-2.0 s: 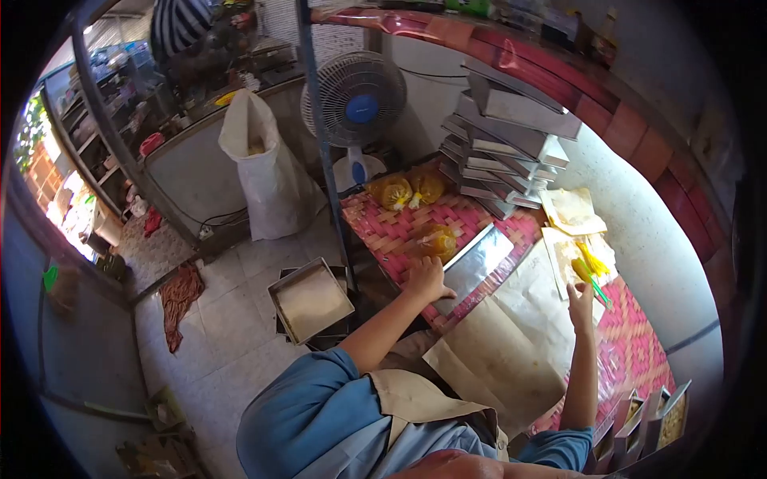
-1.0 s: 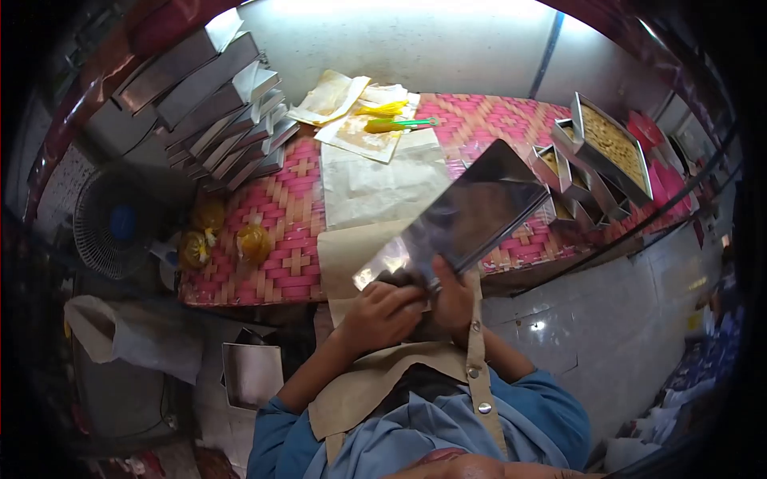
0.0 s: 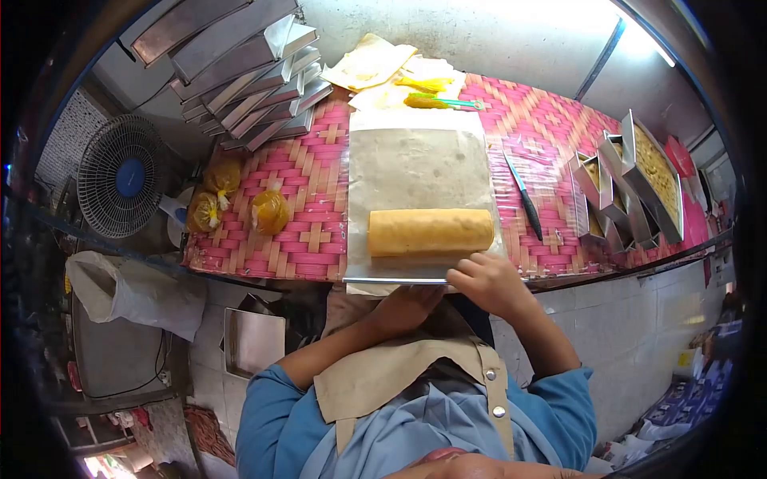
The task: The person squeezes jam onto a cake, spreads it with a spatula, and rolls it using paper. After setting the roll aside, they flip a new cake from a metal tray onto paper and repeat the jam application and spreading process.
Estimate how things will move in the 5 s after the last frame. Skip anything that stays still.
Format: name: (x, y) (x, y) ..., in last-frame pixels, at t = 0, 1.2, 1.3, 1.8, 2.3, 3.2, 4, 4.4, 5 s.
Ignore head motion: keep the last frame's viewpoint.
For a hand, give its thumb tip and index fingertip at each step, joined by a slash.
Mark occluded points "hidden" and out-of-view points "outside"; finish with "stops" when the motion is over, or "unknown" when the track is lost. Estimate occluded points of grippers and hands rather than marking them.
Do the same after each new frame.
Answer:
flat metal scraper plate: (405, 281) (501, 241) (558, 196) (413, 215) (412, 249) (413, 231) (424, 192) (431, 184) (431, 184)
brown wrapping paper sheet: (422, 192) (423, 177) (438, 159) (420, 231) (423, 213) (435, 189) (420, 249) (414, 266) (243, 228)
rolled sponge cake: (430, 232) (430, 232) (430, 232) (430, 232) (430, 232) (439, 184) (427, 245) (427, 275) (246, 384)
left hand: (432, 320)/(443, 291) (421, 114)/(415, 113) (426, 117)/(426, 112) (415, 273)/(422, 258) (418, 284)/(421, 263) (437, 197)/(434, 163) (446, 299)/(448, 264) (418, 291)/(440, 278) (388, 233)/(429, 196)
right hand: (457, 281)/(461, 277) (542, 276)/(545, 268) (580, 236)/(587, 229) (437, 220)/(441, 217) (424, 255)/(417, 244) (419, 234)/(416, 224) (434, 194)/(431, 181) (406, 284)/(411, 253) (433, 439)/(424, 461)

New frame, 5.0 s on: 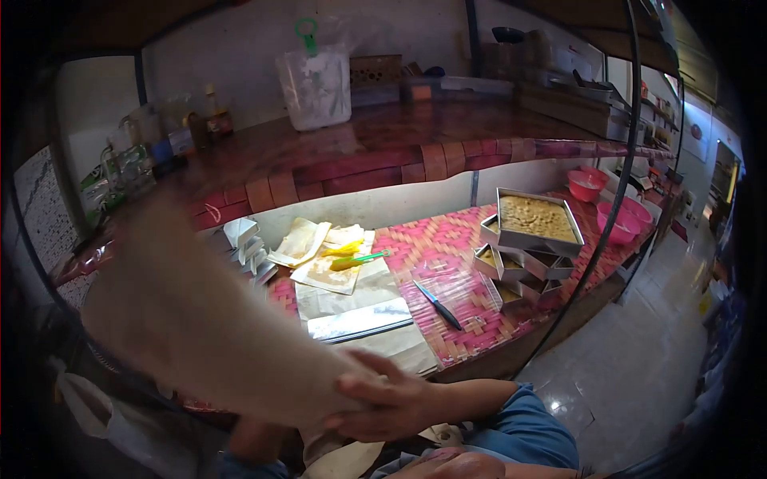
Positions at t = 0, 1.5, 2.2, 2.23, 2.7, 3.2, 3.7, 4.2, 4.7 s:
flat metal scraper plate: (358, 321) (358, 321) (358, 321) (358, 321) (358, 321) (358, 321) (355, 321) (426, 302) (426, 295)
brown wrapping paper sheet: (228, 329) (543, 101) (584, 126) (583, 127) hidden hidden hidden hidden hidden
rolled sponge cake: (228, 329) (545, 101) hidden hidden hidden hidden hidden hidden hidden
translucent plastic tub with green scoop: (315, 89) (357, 82) (547, 90) (546, 90) (556, 98) hidden hidden hidden hidden
black-handled knife: (439, 307) (439, 307) (439, 307) (439, 307) (439, 307) (439, 307) (372, 319) (424, 311) (543, 222)
left hand: (295, 328)/(323, 313) (328, 38)/(328, 57) (555, 78)/(520, 86) (554, 87)/(519, 88) (532, 113)/(502, 102) (415, 50)/(366, 35) (378, 394)/(367, 361) (368, 403)/(373, 370) (366, 399)/(369, 375)
right hand: (347, 439)/(320, 424) (563, 126)/(549, 114) (568, 119)/(564, 101) (568, 119)/(564, 99) (574, 113)/(565, 100) (536, 259)/(535, 247) (378, 326)/(385, 315) (430, 326)/(440, 319) (524, 225)/(519, 245)

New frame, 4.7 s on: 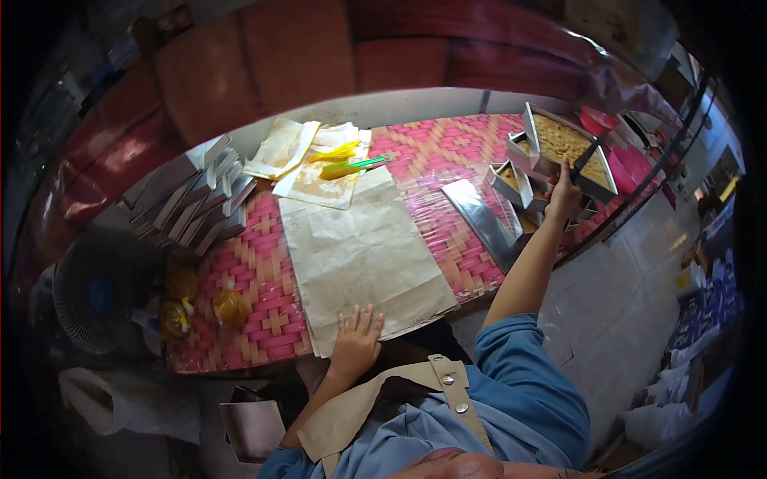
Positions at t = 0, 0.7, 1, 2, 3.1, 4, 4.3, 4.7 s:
black-handled knife: (584, 158) (501, 230) (410, 252) hidden (437, 309) (346, 255) (320, 238) (430, 221)
square metal baking tray: (569, 152) (414, 222) (366, 285) stops
square sponge cake: (570, 148) (413, 222) (364, 286) (364, 288) (356, 291) (357, 290) (358, 291) (350, 301)
left hand: (376, 343)/(379, 316) (337, 292)/(322, 263) (322, 326)/(301, 300) (321, 308)/(316, 287) (324, 315)/(313, 296) (334, 323)/(314, 302) (333, 322)/(312, 302) (304, 288)/(303, 279)
right hand: (566, 157)/(555, 176) (487, 242)/(490, 234) (438, 266)/(435, 251) (402, 209)/(399, 207) (456, 301)/(445, 302) (297, 253)/(298, 250) (340, 236)/(337, 236) (433, 237)/(430, 227)

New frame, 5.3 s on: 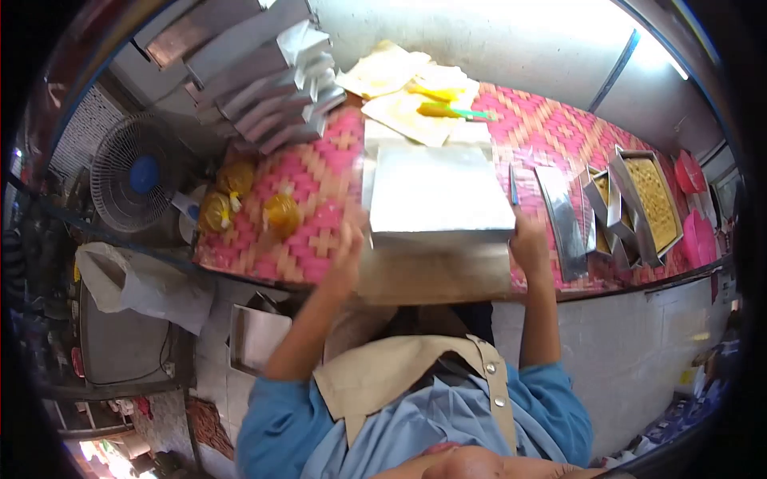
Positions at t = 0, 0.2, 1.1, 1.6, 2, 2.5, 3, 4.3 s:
square metal baking tray: (440, 198) (436, 219) (432, 196) (215, 319) (223, 347) (248, 343) stops
white baking liner paper: hidden hidden hidden (407, 231) (407, 231) (407, 231) (415, 227) (440, 29)
left hand: (360, 238)/(353, 220) (367, 248)/(367, 232) (359, 187)/(364, 173) (199, 385)/(192, 367) (252, 377)/(249, 375) (274, 350)/(268, 342) (356, 233)/(364, 217) (373, 239)/(379, 233)
right hand: (513, 224)/(508, 211) (502, 241)/(498, 231) (498, 204)/(490, 195) (351, 303)/(335, 262) (379, 274)/(367, 261) (405, 275)/(406, 271) (399, 282)/(399, 279) (423, 2)/(429, 5)

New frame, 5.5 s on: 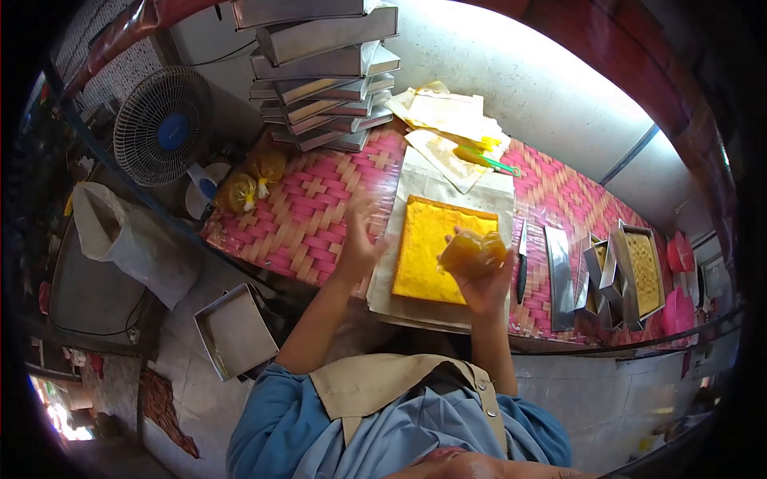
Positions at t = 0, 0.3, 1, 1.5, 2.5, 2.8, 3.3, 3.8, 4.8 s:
plastic bag of jam: (472, 255) (477, 254) (493, 242) (484, 234) (332, 224) stops
green spatula: (482, 159) (482, 159) (482, 159) (482, 159) (486, 155) (467, 235) (454, 269) (428, 271) (473, 284)
left hand: (394, 235)/(370, 194) (359, 234)/(347, 215) (360, 231)/(352, 217) (428, 257)/(430, 232) (342, 249)/(315, 228) (407, 304)/(394, 245) (404, 306)/(388, 247) stops
right hand: (503, 247)/(469, 230) (505, 242)/(490, 231) (512, 230)/(506, 237) (510, 237)/(497, 225) (500, 174)/(501, 169) (492, 258)/(487, 244) (479, 297)/(472, 283) (461, 289)/(449, 279) (497, 322)/(487, 307)

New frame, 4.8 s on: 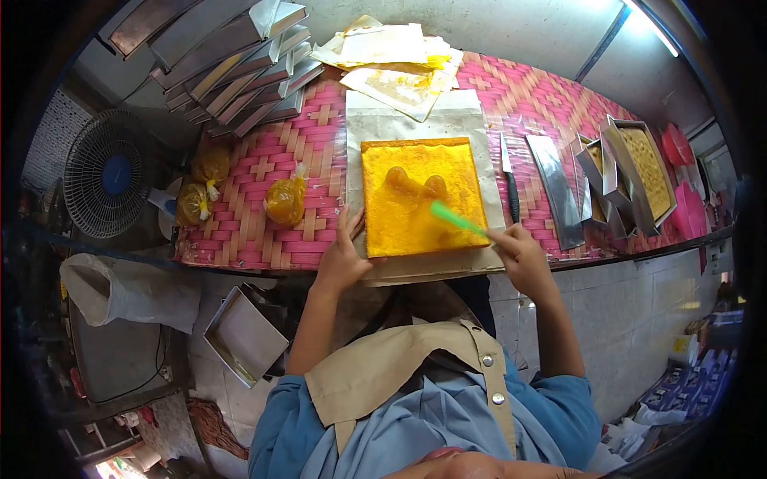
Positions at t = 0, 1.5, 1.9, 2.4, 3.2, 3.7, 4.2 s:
green spatula: (457, 220) (461, 177) (477, 155) (462, 155) (399, 199) (408, 134) (394, 154)
right hand: (494, 258)/(478, 244) (499, 196)/(481, 184) (504, 173)/(491, 161) (495, 182)/(487, 172) (438, 210)/(425, 203) (444, 150)/(424, 142) (431, 171)/(415, 158)

